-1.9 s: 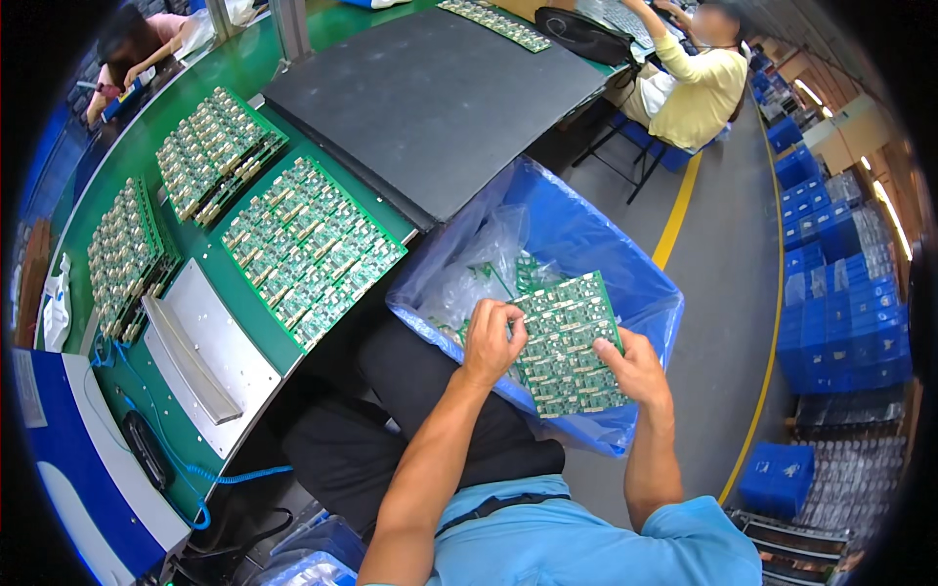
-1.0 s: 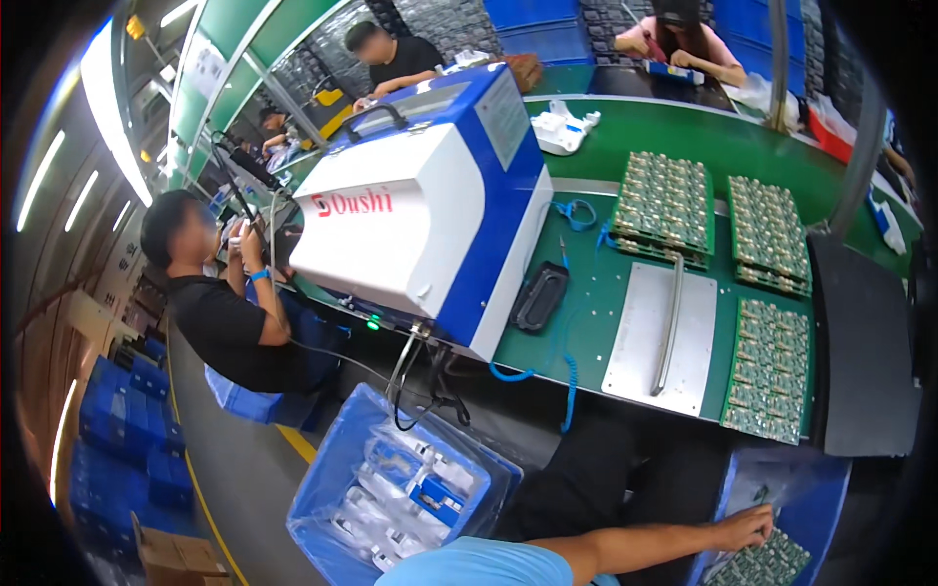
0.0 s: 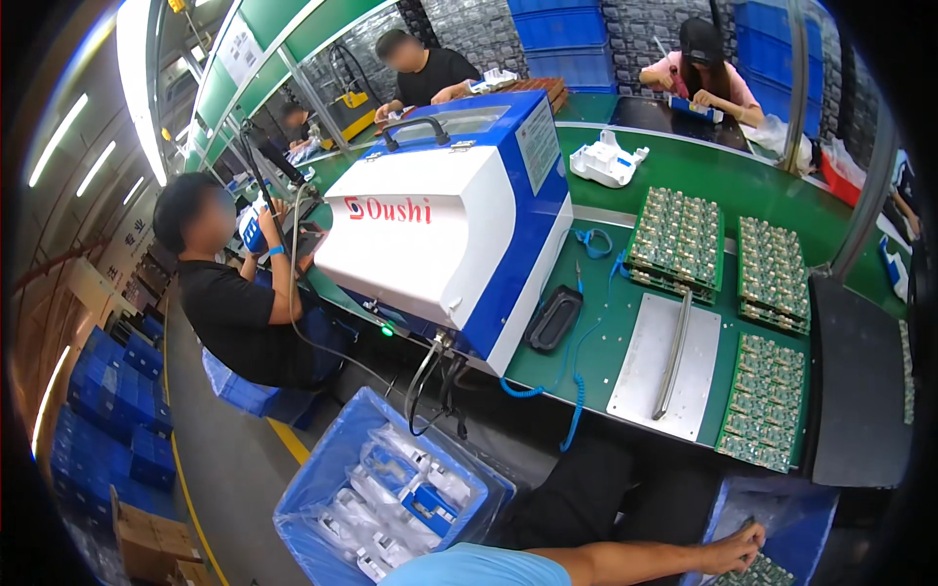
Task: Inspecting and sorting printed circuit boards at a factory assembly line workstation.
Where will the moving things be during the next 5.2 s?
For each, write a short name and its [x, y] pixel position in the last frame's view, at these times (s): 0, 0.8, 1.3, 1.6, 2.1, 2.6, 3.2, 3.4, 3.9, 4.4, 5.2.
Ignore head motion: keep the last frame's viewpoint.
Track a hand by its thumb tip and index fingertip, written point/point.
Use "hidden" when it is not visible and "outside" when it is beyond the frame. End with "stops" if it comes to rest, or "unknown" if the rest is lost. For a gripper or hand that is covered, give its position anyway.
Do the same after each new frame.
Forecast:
green circuit board panel: [755, 574] [760, 571] outside outside outside outside outside outside outside outside outside
left hand: [736, 572]/[742, 564] [740, 566]/[746, 554] [744, 561]/[749, 552] [733, 558]/[743, 546] [735, 559]/[745, 551] [735, 559]/[744, 554] [730, 564]/[736, 557] [728, 567]/[739, 560] [732, 560]/[741, 553] [733, 554]/[741, 548] [732, 552]/[739, 547]

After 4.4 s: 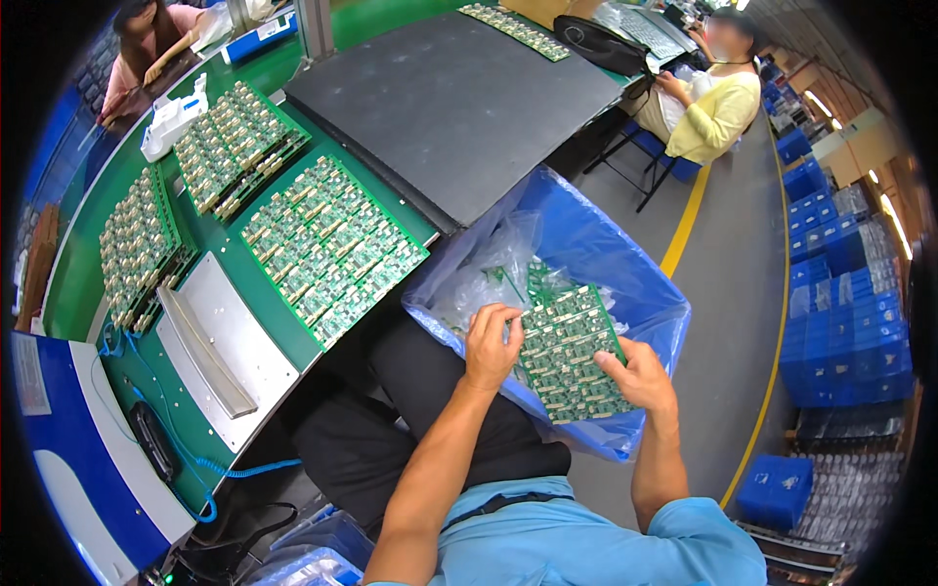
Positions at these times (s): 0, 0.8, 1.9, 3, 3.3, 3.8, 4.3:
green circuit board panel: [570, 355] [564, 360] [557, 353] [538, 333] [530, 326] [536, 331] [549, 334]
left hand: [516, 322]/[513, 313] [512, 322]/[511, 315] [527, 321]/[522, 312] [515, 309]/[504, 300] [511, 307]/[502, 300] [511, 309]/[498, 295] [523, 316]/[520, 307]
right hand: [599, 356]/[594, 350] [590, 359]/[589, 356] [575, 366]/[585, 362] [552, 351]/[559, 342] [545, 354]/[551, 339] [558, 340]/[554, 331] [573, 339]/[569, 333]

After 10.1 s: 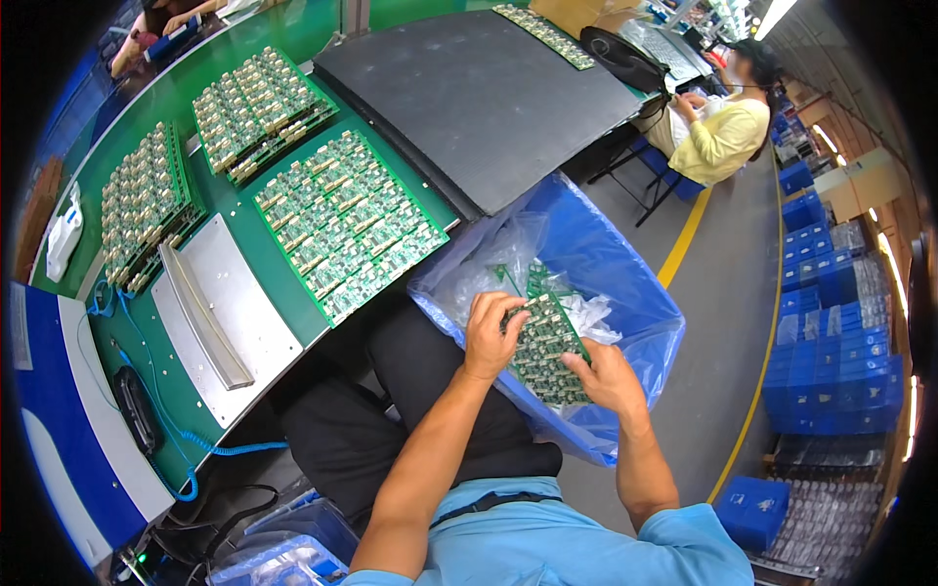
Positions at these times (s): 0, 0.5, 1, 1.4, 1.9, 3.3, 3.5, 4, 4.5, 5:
green circuit board panel: [548, 352] [547, 352] [545, 354] [546, 358] [546, 358] [570, 341] [568, 343] [562, 346] [553, 341] [548, 323]
left hand: [526, 314]/[520, 303] [524, 311]/[520, 302] [522, 312]/[521, 305] [522, 314]/[520, 309] [519, 314]/[518, 309] [505, 304]/[505, 293] [513, 310]/[512, 298] [525, 319]/[523, 314] [516, 310]/[509, 306] [519, 297]/[513, 300]
right hand: [565, 356]/[573, 355] [563, 356]/[572, 357] [562, 359]/[575, 361] [560, 363]/[572, 362] [559, 362]/[571, 362] [601, 339]/[590, 335] [598, 341]/[587, 339] [585, 344]/[578, 343] [578, 343]/[574, 339] [566, 351]/[575, 344]

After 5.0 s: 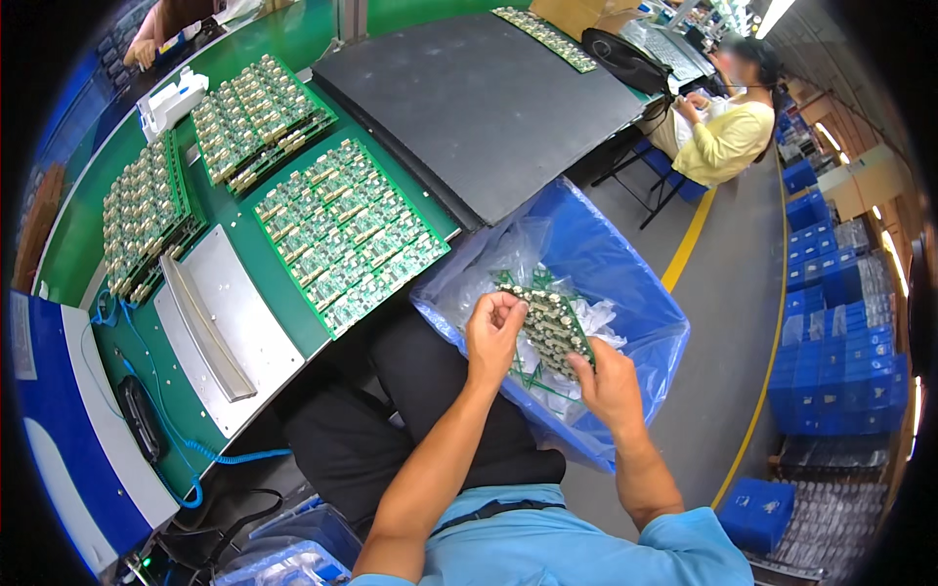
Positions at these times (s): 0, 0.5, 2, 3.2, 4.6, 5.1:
green circuit board panel: [551, 330] [564, 335] [564, 336] [546, 338] [545, 364] [547, 360]
left hand: [523, 304]/[517, 307] [518, 312]/[513, 312] [516, 311]/[511, 311] [516, 313]/[514, 309] [543, 331]/[540, 320] [535, 326]/[531, 318]
right hand: [569, 358]/[578, 351] [594, 342]/[589, 332] [597, 339]/[588, 335] [565, 346]/[568, 345] [553, 362]/[565, 360] [559, 359]/[569, 356]

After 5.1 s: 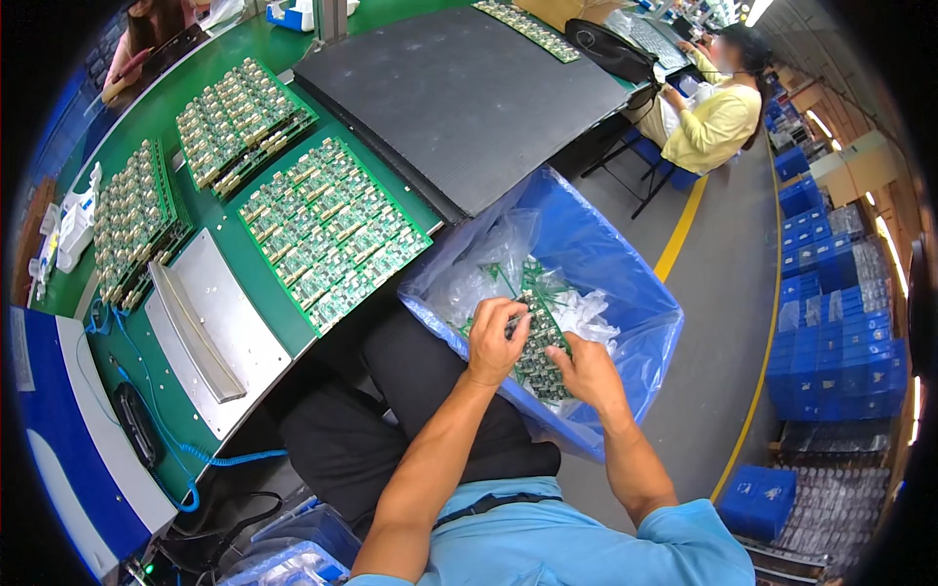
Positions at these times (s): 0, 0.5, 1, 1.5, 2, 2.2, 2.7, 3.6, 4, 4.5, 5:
green circuit board panel: [538, 352] [540, 350] [524, 323] [536, 327] [535, 335] [532, 325] [537, 345] [556, 320] [563, 316] [554, 315] [543, 313]
left hand: [524, 318]/[520, 310] [524, 318]/[520, 315] [516, 311]/[512, 311] [507, 306]/[505, 305] [514, 307]/[516, 302] [518, 315]/[521, 306] [524, 315]/[524, 302] [482, 298]/[483, 301] [481, 298]/[483, 303] [487, 301]/[487, 298] [508, 310]/[502, 290]
right hand: [550, 351]/[560, 347] [549, 353]/[559, 350] [539, 352]/[546, 343] [560, 332]/[562, 328] [554, 342]/[561, 339] [549, 341]/[560, 339] [548, 344]/[557, 342] [586, 322]/[577, 317] [599, 317]/[586, 312] [592, 317]/[576, 311] [576, 323]/[565, 311]

